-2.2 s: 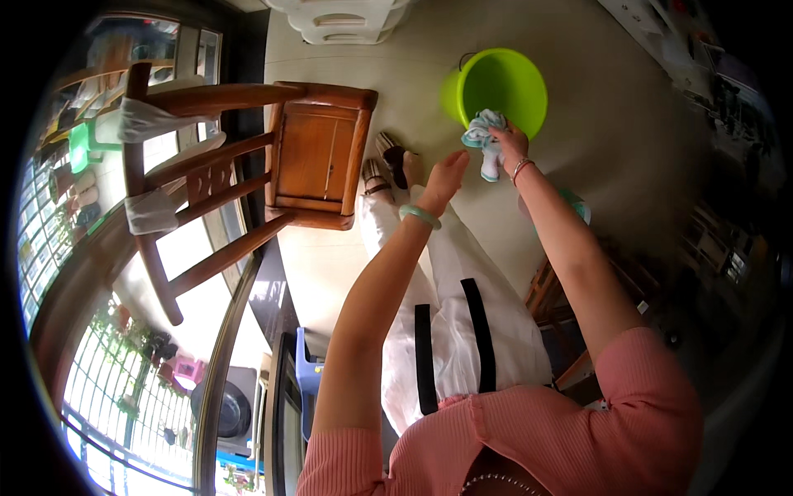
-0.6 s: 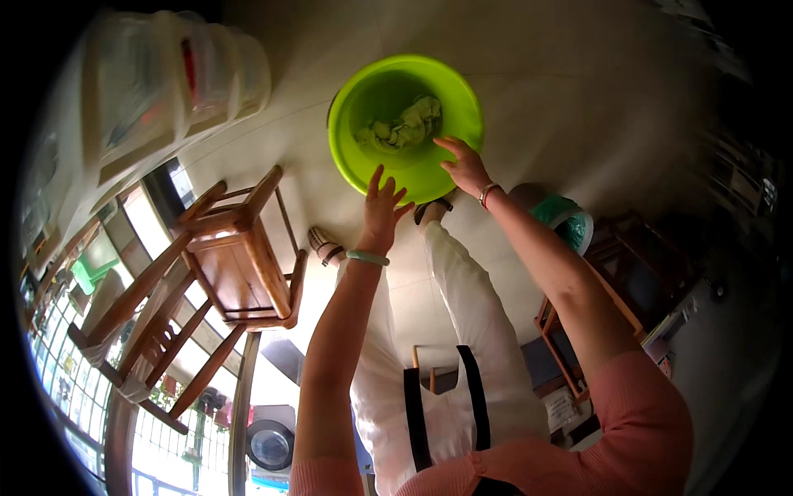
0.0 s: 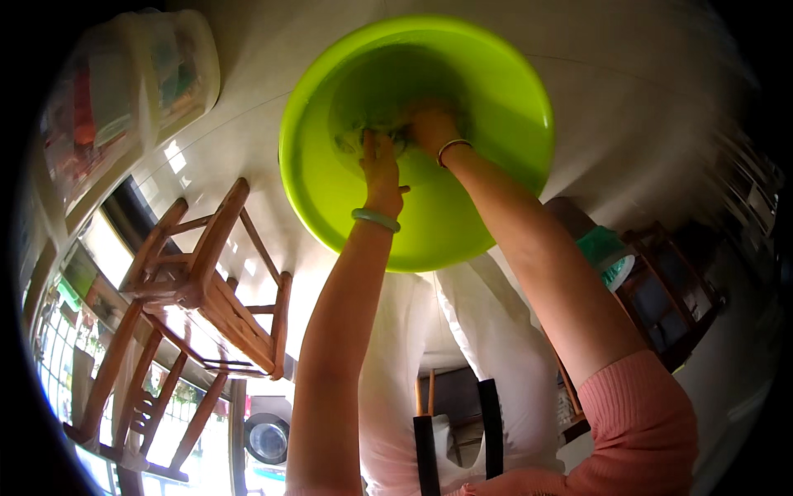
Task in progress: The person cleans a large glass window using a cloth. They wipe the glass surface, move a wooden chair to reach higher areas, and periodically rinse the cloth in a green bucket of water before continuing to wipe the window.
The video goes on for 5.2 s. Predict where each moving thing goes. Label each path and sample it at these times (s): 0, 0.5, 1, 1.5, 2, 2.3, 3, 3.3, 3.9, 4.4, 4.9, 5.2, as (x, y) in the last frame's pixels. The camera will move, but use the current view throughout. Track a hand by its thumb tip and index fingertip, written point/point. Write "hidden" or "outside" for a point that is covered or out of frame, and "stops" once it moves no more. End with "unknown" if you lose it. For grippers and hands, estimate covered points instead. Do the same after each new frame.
white cloth with green trim: (394, 134) (389, 158) (376, 170) (388, 139) (383, 160) (400, 147) (382, 138) (402, 138) (445, 193) (433, 191) (460, 202) (444, 198)
left hand: (388, 131)/(367, 133) (377, 109)/(411, 113) (380, 151)/(402, 142) (361, 125)/(339, 127) (387, 123)/(401, 125) (374, 141)/(396, 129) (377, 141)/(345, 126) (397, 133)/(393, 131) (407, 176)/(446, 168) (475, 226)/(430, 190) (457, 231)/(458, 182) (406, 176)/(427, 175)
right hand: (409, 132)/(404, 110) (372, 261)/(375, 236) (364, 165)/(374, 159) (414, 121)/(426, 112) (357, 236)/(370, 208) (338, 188)/(355, 175) (417, 127)/(418, 114) (409, 156)/(420, 141) (471, 148)/(451, 134) (418, 166)/(423, 153) (486, 123)/(441, 124) (473, 145)/(468, 136)

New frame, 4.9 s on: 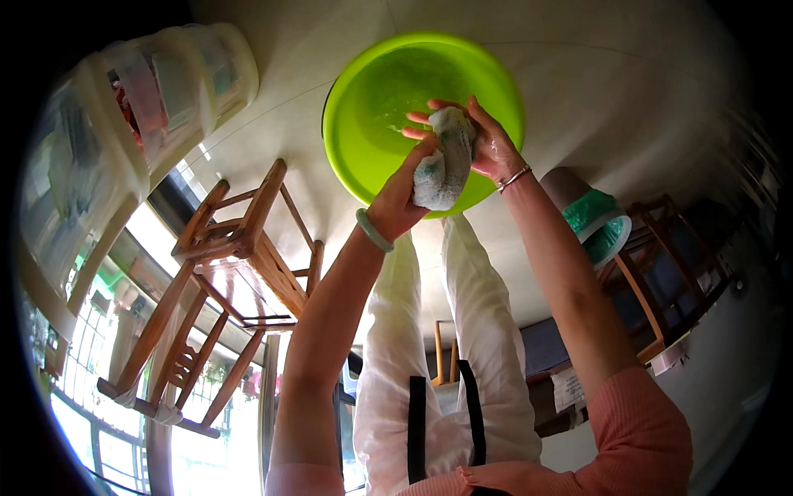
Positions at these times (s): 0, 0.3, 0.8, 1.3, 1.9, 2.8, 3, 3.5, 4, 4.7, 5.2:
white cloth with green trim: (445, 156) (437, 157) (431, 163) (434, 169) (437, 207) (448, 158) (469, 175) (509, 335) outside outside outside
left hand: (444, 176)/(447, 145) (408, 143)/(426, 144) (449, 172)/(444, 156) (472, 239)/(483, 234) (468, 252)/(472, 254) (460, 166)/(440, 141) (419, 157)/(454, 162) (483, 386)/(464, 321) outside outside outside
right hand: (462, 102)/(431, 106) (456, 119)/(453, 113) (427, 124)/(418, 128) (403, 146)/(416, 160) (391, 163)/(421, 187) (443, 111)/(437, 116) (465, 100)/(451, 94) (563, 304)/(507, 231) unknown

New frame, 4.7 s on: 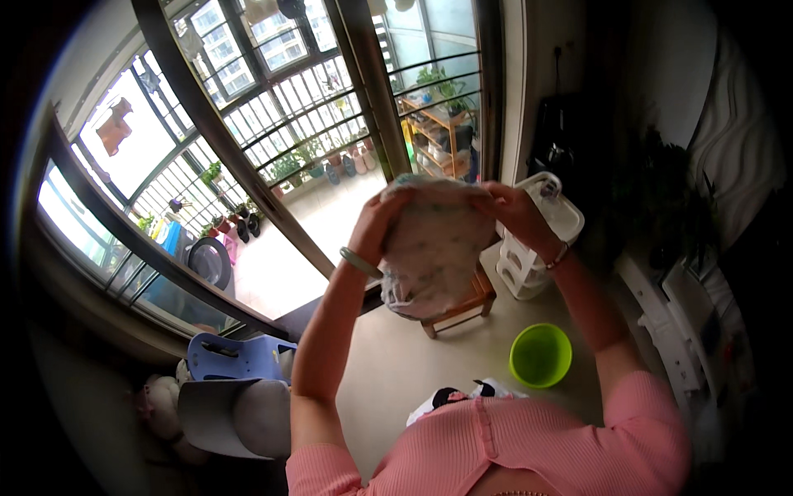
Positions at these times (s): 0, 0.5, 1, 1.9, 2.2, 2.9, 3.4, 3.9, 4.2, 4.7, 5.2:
white cloth with green trim: (434, 243) (419, 235) (410, 217) (425, 147) (415, 121) (425, 49) (407, 28) (414, 31) (408, 29) outside outside
left hand: (404, 194)/(413, 192) (387, 204)/(391, 197) (391, 213)/(395, 211) (446, 174)/(472, 150) (432, 147)/(451, 126) (430, 80)/(427, 79) (418, 39)/(415, 17) (399, 26)/(409, 6) (405, 25)/outside outside outside
right hand: (475, 204)/(470, 201) (443, 206)/(435, 203) (432, 241)/(422, 228) (430, 166)/(422, 158) (420, 147)/(417, 137) (411, 62)/(411, 42) (390, 48)/(382, 34) (411, 59)/(406, 33) (389, 47)/(395, 23) outside (372, 1)/outside

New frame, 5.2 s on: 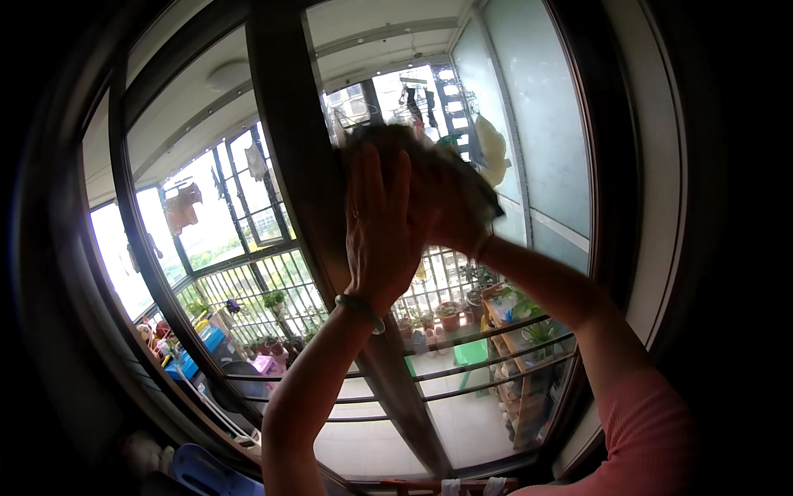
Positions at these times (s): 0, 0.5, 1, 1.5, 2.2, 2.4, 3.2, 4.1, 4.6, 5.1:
white cloth with green trim: (428, 180) (461, 243) (469, 109) (528, 289) (560, 194) (568, 313) (457, 208) (429, 219) (432, 248) (498, 357)
left hand: (424, 214)/(400, 156) (453, 225)/(443, 174) (453, 151)/(435, 100) (532, 273)/(545, 235) (562, 241)/(571, 207) (560, 358)/(574, 330) (455, 147)/(439, 110) (470, 283)/(455, 241) (461, 351)/(461, 323) (478, 372)/(474, 341)
right hand: (394, 207)/(387, 182) (434, 242)/(420, 218) (453, 114)/(448, 83) (497, 288)/(489, 269) (545, 216)/(551, 192) (543, 338)/(554, 315) (432, 142)/(436, 128) (419, 183)/(415, 158) (431, 236)/(423, 220) (486, 375)/(471, 370)

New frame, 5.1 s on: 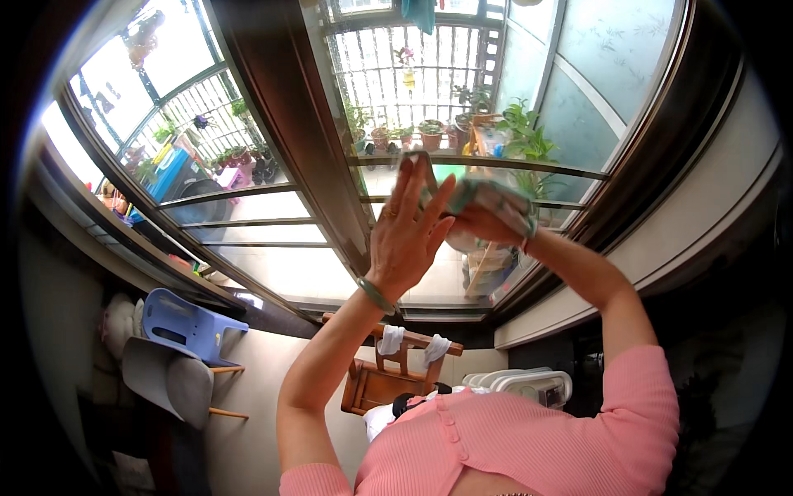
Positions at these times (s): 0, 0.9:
white cloth with green trim: (473, 205) (536, 82)
left hand: (446, 221)/(450, 181) (533, 140)/(566, 114)
right hand: (454, 222)/(438, 212) (530, 124)/(534, 102)

